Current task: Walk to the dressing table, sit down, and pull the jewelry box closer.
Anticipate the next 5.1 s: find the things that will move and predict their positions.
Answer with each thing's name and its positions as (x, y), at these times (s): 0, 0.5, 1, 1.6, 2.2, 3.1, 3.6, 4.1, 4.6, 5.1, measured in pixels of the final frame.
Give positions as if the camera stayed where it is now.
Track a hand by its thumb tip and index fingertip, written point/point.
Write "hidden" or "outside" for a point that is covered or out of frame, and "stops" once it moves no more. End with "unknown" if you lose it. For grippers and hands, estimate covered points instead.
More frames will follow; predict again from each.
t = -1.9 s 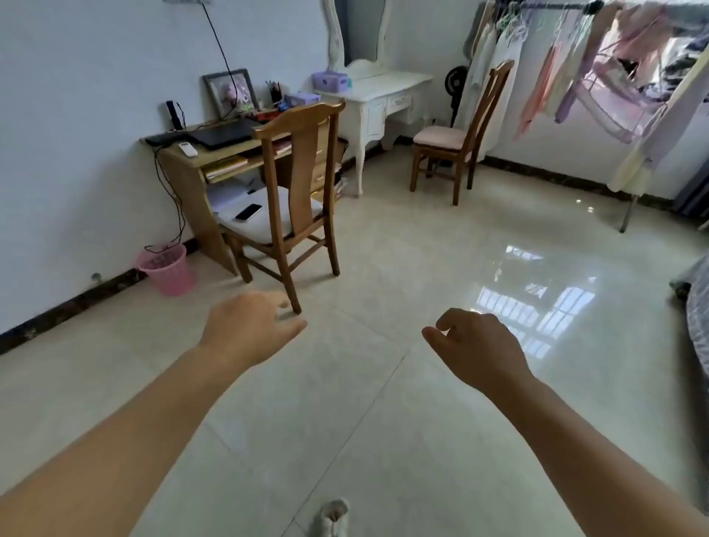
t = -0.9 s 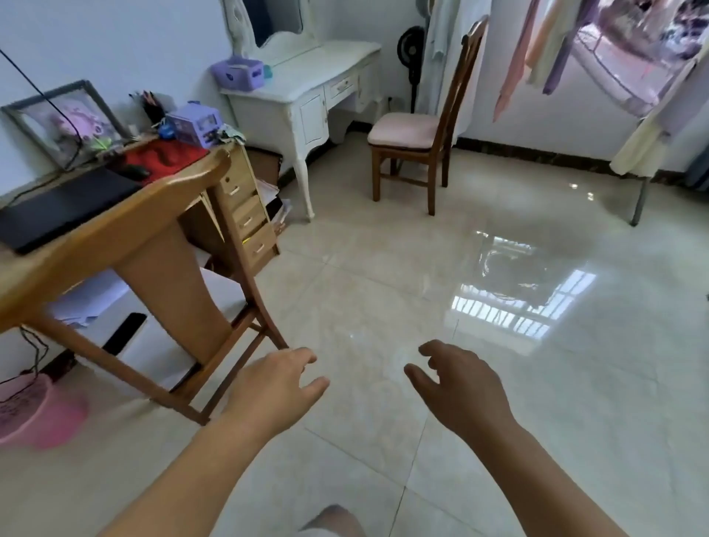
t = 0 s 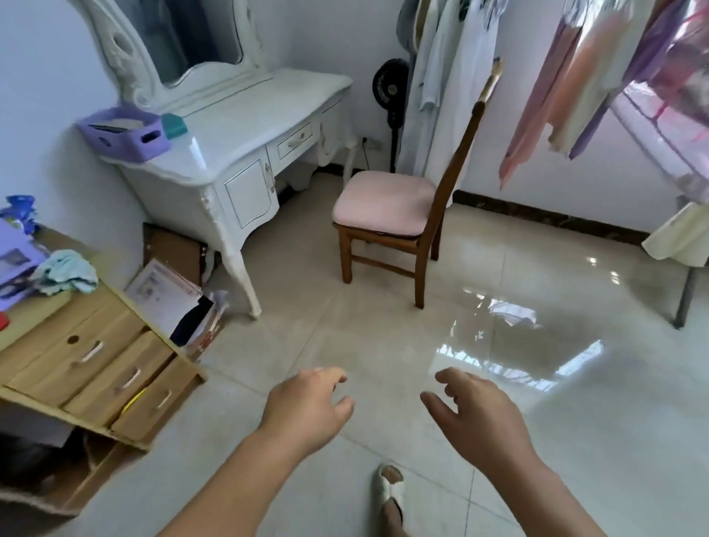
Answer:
left hand: (358, 385)/(352, 361) (247, 244)/(238, 245) (261, 137)/(257, 139) (261, 95)/(256, 98) (226, 97)/(220, 101) (274, 111)/(266, 115) (275, 113)/(266, 114) (278, 108)/(268, 113) (220, 109)/(206, 106) (183, 129)/(160, 116)
right hand: (421, 384)/(430, 364) (286, 203)/(289, 202) (307, 122)/(313, 126) (285, 91)/(288, 94) (242, 82)/(242, 85) (285, 101)/(284, 107) (286, 105)/(285, 107) (286, 102)/(285, 105) (233, 96)/(226, 97) (184, 126)/(164, 112)

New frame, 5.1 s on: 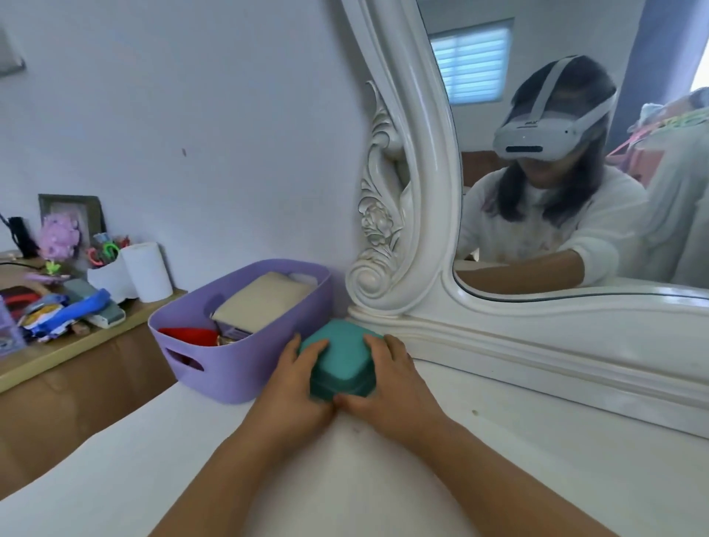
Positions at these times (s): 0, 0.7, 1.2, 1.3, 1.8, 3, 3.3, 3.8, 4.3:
teal jewelry box: (341, 360) (456, 497) outside outside outside outside outside outside outside
left hand: (339, 393)/(327, 331) outside/(452, 411) unknown
right hand: (332, 395)/(363, 329) outside/(480, 424) unknown

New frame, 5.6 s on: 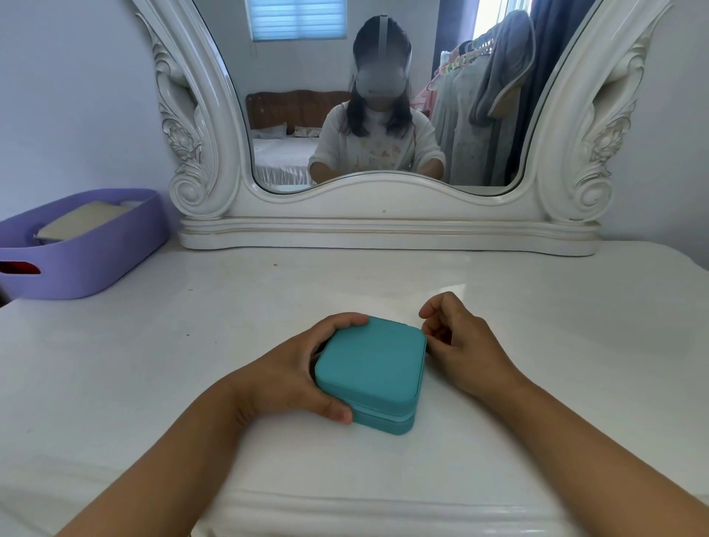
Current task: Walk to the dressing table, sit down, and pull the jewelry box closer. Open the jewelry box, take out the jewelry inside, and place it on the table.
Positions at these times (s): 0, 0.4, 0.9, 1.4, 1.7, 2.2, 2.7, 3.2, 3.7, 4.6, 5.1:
teal jewelry box: (372, 372) (365, 356) (356, 358) (357, 355) (355, 357) (331, 355) stops
red cord with gold pendant: hidden hidden (325, 351) (325, 351) (325, 351) (325, 351) (298, 357) (301, 297) (294, 297) (284, 281) (325, 294)
left hand: (351, 423)/(370, 325) (361, 409)/(353, 311) (346, 425)/(301, 276) (345, 433)/(321, 288) (343, 438)/(324, 293) (324, 441)/(294, 288) (312, 375)/(296, 288) (311, 311)/(311, 298) (301, 298)/(307, 282) (282, 267)/(286, 254) (324, 288)/(349, 275)
right hand: (420, 335)/(419, 320) (379, 399)/(379, 310) (391, 292)/(369, 307) (388, 267)/(405, 320) (382, 268)/(398, 323) (302, 353)/(306, 344) (301, 338)/(289, 338) (307, 288)/(302, 282) (306, 302)/(301, 286) (300, 331)/(286, 306) (363, 271)/(362, 277)

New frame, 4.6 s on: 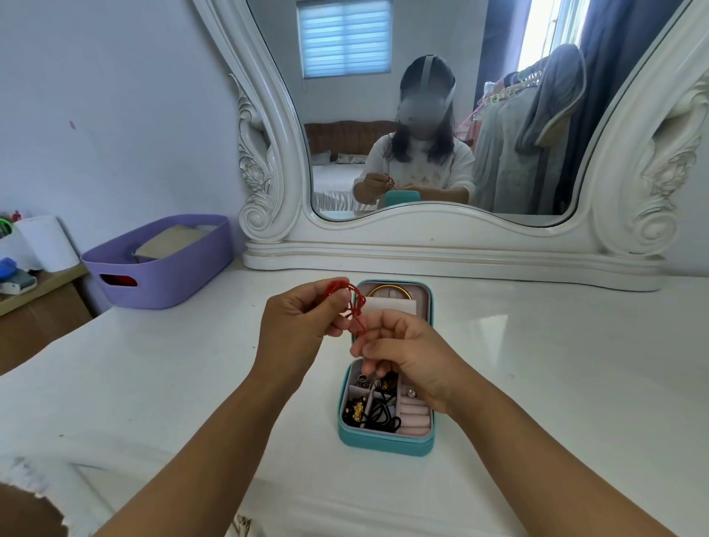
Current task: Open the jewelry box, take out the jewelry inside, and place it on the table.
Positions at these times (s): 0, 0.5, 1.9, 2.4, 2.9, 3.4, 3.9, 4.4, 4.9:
red cord with gold pendant: (350, 304) (388, 318) (517, 361) (509, 389) (510, 383) (499, 386) (490, 387) stops
silver chain bracelet: (362, 381) (362, 381) (362, 381) (362, 381) (362, 381) (362, 381) (360, 370) (358, 359) (355, 346)
left hand: (349, 292)/(353, 280) (384, 313)/(409, 302) (483, 378)/(489, 372) (512, 409)/(508, 414) (448, 358)/(455, 362) (376, 348)/(385, 347) (369, 365)/(376, 364) (359, 375)/(360, 373) (360, 325)/(365, 324)
right hand: (361, 351)/(348, 327) (421, 299)/(421, 304) (504, 344)/(499, 344) (493, 348)/(477, 335) (494, 350)/(483, 324) (489, 361)/(484, 350) (481, 342)/(471, 328) (485, 348)/(471, 337) (483, 336)/(473, 331)

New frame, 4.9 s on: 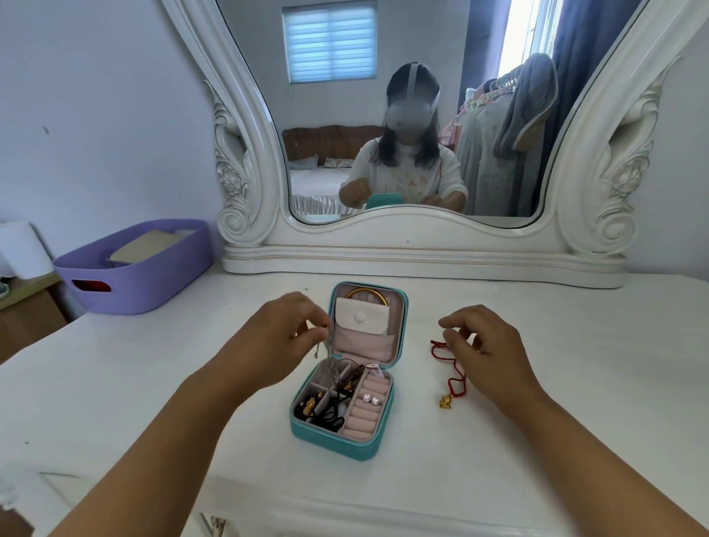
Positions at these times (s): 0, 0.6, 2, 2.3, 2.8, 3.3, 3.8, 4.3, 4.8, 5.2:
silver chain bracelet: (322, 344) (390, 292) (506, 373) (500, 354) (508, 352) (494, 370) (488, 364) stops
left hand: (328, 324)/(334, 323) (387, 268)/(395, 252) (527, 354)/(534, 326) (498, 354)/(509, 350) (488, 335)/(507, 325) (471, 338)/(498, 336) (407, 331)/(425, 327) (337, 358)/(349, 343) (363, 380)/(365, 369) (384, 390)/(379, 387)
right hand: (449, 333)/(439, 328) (394, 282)/(373, 270) (521, 316)/(514, 335) (569, 300)/(549, 309) (538, 341)/(531, 355) (502, 410)/(505, 407) (492, 377)/(488, 381) (370, 394)/(373, 385) (371, 400)/(375, 397) (374, 394)/(377, 393)

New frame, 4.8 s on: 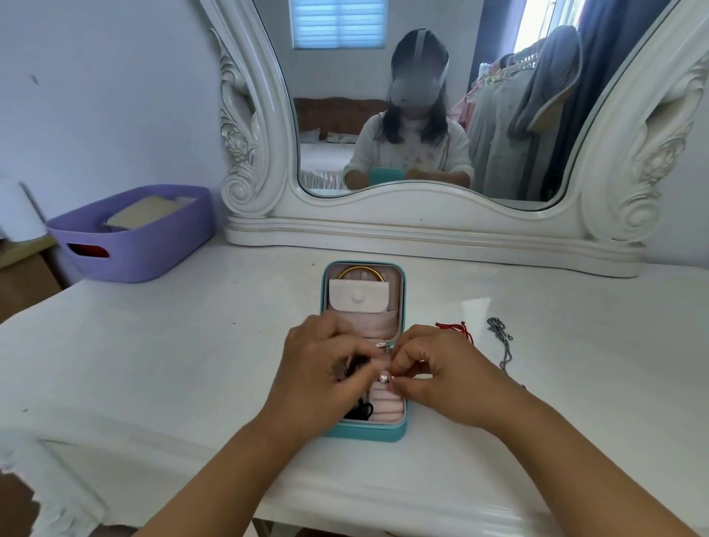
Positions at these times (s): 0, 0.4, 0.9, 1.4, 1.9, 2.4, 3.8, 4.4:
silver stud earring: (383, 378) (383, 378) (418, 360) (478, 406) (483, 415) stops
silver stud earring: (384, 378) (391, 377) (463, 357) (490, 407) (492, 413) stops
thin dark cord necklace with gold charm: (360, 360) (360, 360) (360, 360) (360, 360) (360, 360) (360, 360) (403, 283) (412, 290)
left hand: (380, 361)/(382, 349) (400, 372)/(394, 369) (429, 364)/(423, 366) (491, 397)/(484, 384) (451, 380)/(461, 368) (339, 346)/(350, 345) (401, 325)/(408, 317) (414, 279)/(427, 285)
right hand: (386, 381)/(390, 378) (389, 375)/(392, 375) (464, 362)/(466, 366) (490, 415)/(483, 406) (499, 400)/(494, 382) (404, 365)/(400, 356) (419, 245)/(406, 239) (445, 290)/(434, 261)

